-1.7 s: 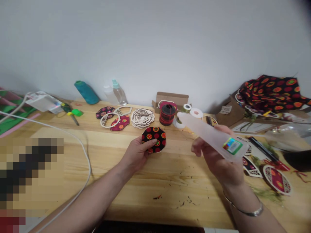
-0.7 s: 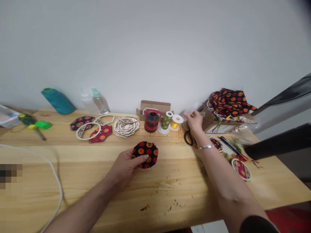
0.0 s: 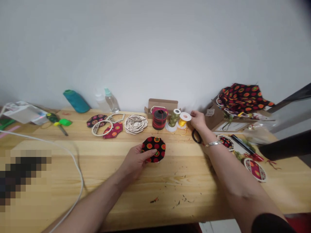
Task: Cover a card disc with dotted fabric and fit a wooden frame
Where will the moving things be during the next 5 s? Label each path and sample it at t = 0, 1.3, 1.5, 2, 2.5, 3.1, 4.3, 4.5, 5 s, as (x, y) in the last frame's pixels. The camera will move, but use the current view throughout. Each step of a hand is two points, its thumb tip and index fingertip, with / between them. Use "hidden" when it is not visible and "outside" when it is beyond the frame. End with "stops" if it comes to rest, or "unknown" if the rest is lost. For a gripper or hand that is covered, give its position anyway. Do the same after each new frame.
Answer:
left hand: (159, 150)/(158, 144) (158, 149)/(158, 143) (159, 150)/(158, 143) (158, 149)/(158, 142) (156, 146)/(156, 141) stops
right hand: (184, 115)/(185, 113) (178, 138)/(175, 143) (173, 131)/(171, 138) (174, 127)/(162, 137) (165, 166)/(164, 156) (157, 189)/(162, 163) (163, 175)/(166, 158) (162, 181)/(164, 161) (166, 161)/(171, 151)

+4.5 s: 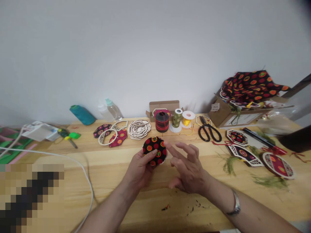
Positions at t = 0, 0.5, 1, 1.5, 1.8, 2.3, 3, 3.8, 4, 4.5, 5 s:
disc covered in black dotted fabric: (155, 151) (155, 151) (156, 152) (155, 151) (156, 151) (157, 152) (154, 150) (150, 147) (152, 150) (155, 151) (163, 160)
left hand: (159, 150)/(158, 145) (159, 150)/(158, 145) (161, 152)/(160, 146) (161, 151)/(159, 145) (161, 151)/(160, 145) (162, 152)/(161, 146) (159, 149)/(157, 145) (155, 146)/(154, 141) (157, 148)/(156, 142) (160, 150)/(159, 146) (166, 162)/(167, 154)
right hand: (169, 188)/(170, 165) (172, 165)/(176, 153) (184, 135)/(174, 135) (189, 134)/(177, 140) (189, 143)/(175, 144) (178, 173)/(171, 153) (175, 213)/(169, 181) (195, 144)/(182, 153) (189, 156)/(179, 153) (182, 150)/(182, 147) (181, 147)/(178, 145)

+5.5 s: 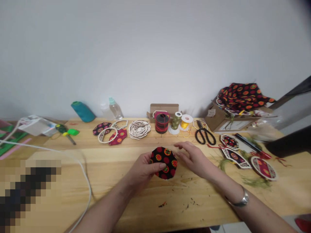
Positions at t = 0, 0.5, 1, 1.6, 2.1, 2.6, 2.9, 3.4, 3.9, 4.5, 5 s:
disc covered in black dotted fabric: (164, 163) (164, 160) (163, 158) (160, 155) (161, 156) (160, 155) (158, 151) (157, 150) (156, 149) stops
large black dotted cloth: (242, 97) (242, 97) (242, 97) (251, 83) (247, 93) (250, 101) stops
red and yellow fabric scrap: hidden hidden hidden hidden hidden (242, 86) (205, 109) (183, 144) (186, 142) (184, 143) (184, 147)
left hand: (168, 166)/(170, 156) (169, 160)/(168, 154) (168, 159)/(166, 153) (165, 155)/(164, 152) (166, 155)/(164, 151) (166, 155)/(164, 150) (162, 152)/(161, 146) (161, 150)/(160, 144) (161, 148)/(159, 143) stops
right hand: (178, 151)/(174, 146) (189, 145)/(185, 138) (239, 120)/(235, 118) (280, 64)/(281, 67) (259, 74)/(260, 75) (252, 73)/(249, 81) (212, 109)/(215, 114) (187, 142)/(185, 133) (184, 142)/(183, 141) (188, 145)/(181, 143) (183, 144)/(181, 145)

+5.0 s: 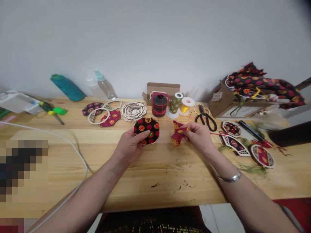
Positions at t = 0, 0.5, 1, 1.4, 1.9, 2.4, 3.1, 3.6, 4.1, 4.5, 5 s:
red and yellow fabric scrap: (180, 132) (173, 132) (180, 129) (180, 126) (186, 131) (170, 133) (163, 142) (163, 144) (165, 145) (162, 161) (179, 131)
right hand: (179, 129)/(178, 130) (177, 131)/(173, 134) (180, 132)/(178, 130) (182, 131)/(177, 124) (184, 123)/(184, 130) (178, 132)/(171, 122) (172, 149)/(161, 150) (166, 146)/(160, 146) (172, 154)/(167, 154) (172, 161)/(166, 164) (183, 128)/(179, 129)

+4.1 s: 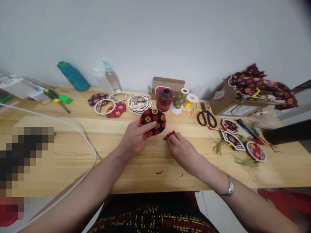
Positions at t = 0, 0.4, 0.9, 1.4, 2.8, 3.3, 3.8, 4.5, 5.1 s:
disc covered in black dotted fabric: (153, 122) (153, 122) (153, 121) (153, 122) (156, 125) (155, 125) (159, 129) (164, 134) (163, 136)
red and yellow fabric scrap: (170, 136) (168, 150) (183, 124) (169, 131) hidden (282, 116) (265, 125) stops
left hand: (159, 122)/(157, 116) (160, 123)/(158, 117) (158, 122)/(157, 117) (159, 123)/(157, 117) (161, 125)/(160, 120) (161, 125)/(160, 120) (164, 129)/(164, 124) (167, 129)/(167, 129) (163, 127)/(164, 128)
right hand: (175, 146)/(170, 145) (175, 151)/(169, 154) (186, 122)/(182, 123) (169, 130)/(165, 130) (267, 126)/(256, 124) (253, 121)/(246, 123) (182, 110)/(171, 122) (167, 129)/(169, 133) (166, 131)/(168, 134)

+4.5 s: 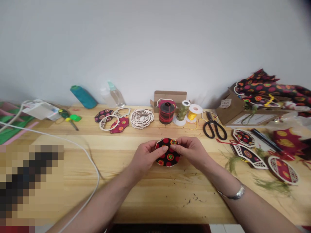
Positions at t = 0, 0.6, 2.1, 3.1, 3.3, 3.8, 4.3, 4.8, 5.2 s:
disc covered in black dotted fabric: (167, 152) (166, 154) (174, 154) (171, 160) (171, 160) (171, 162) (168, 155) (171, 148) (171, 147)
left hand: (170, 147)/(170, 145) (166, 144)/(166, 144) (168, 147)/(170, 149) (170, 150)/(170, 148) (169, 150)/(170, 148) (171, 152)/(170, 149) (165, 144)/(164, 143) (163, 139)/(167, 142) (166, 144)/(166, 145)
right hand: (170, 147)/(172, 150) (169, 148)/(171, 151) (173, 144)/(175, 146) (170, 149)/(172, 153) (169, 148)/(172, 153) (169, 149)/(171, 153) (176, 138)/(176, 152) (176, 139)/(177, 145) (175, 139)/(178, 145)

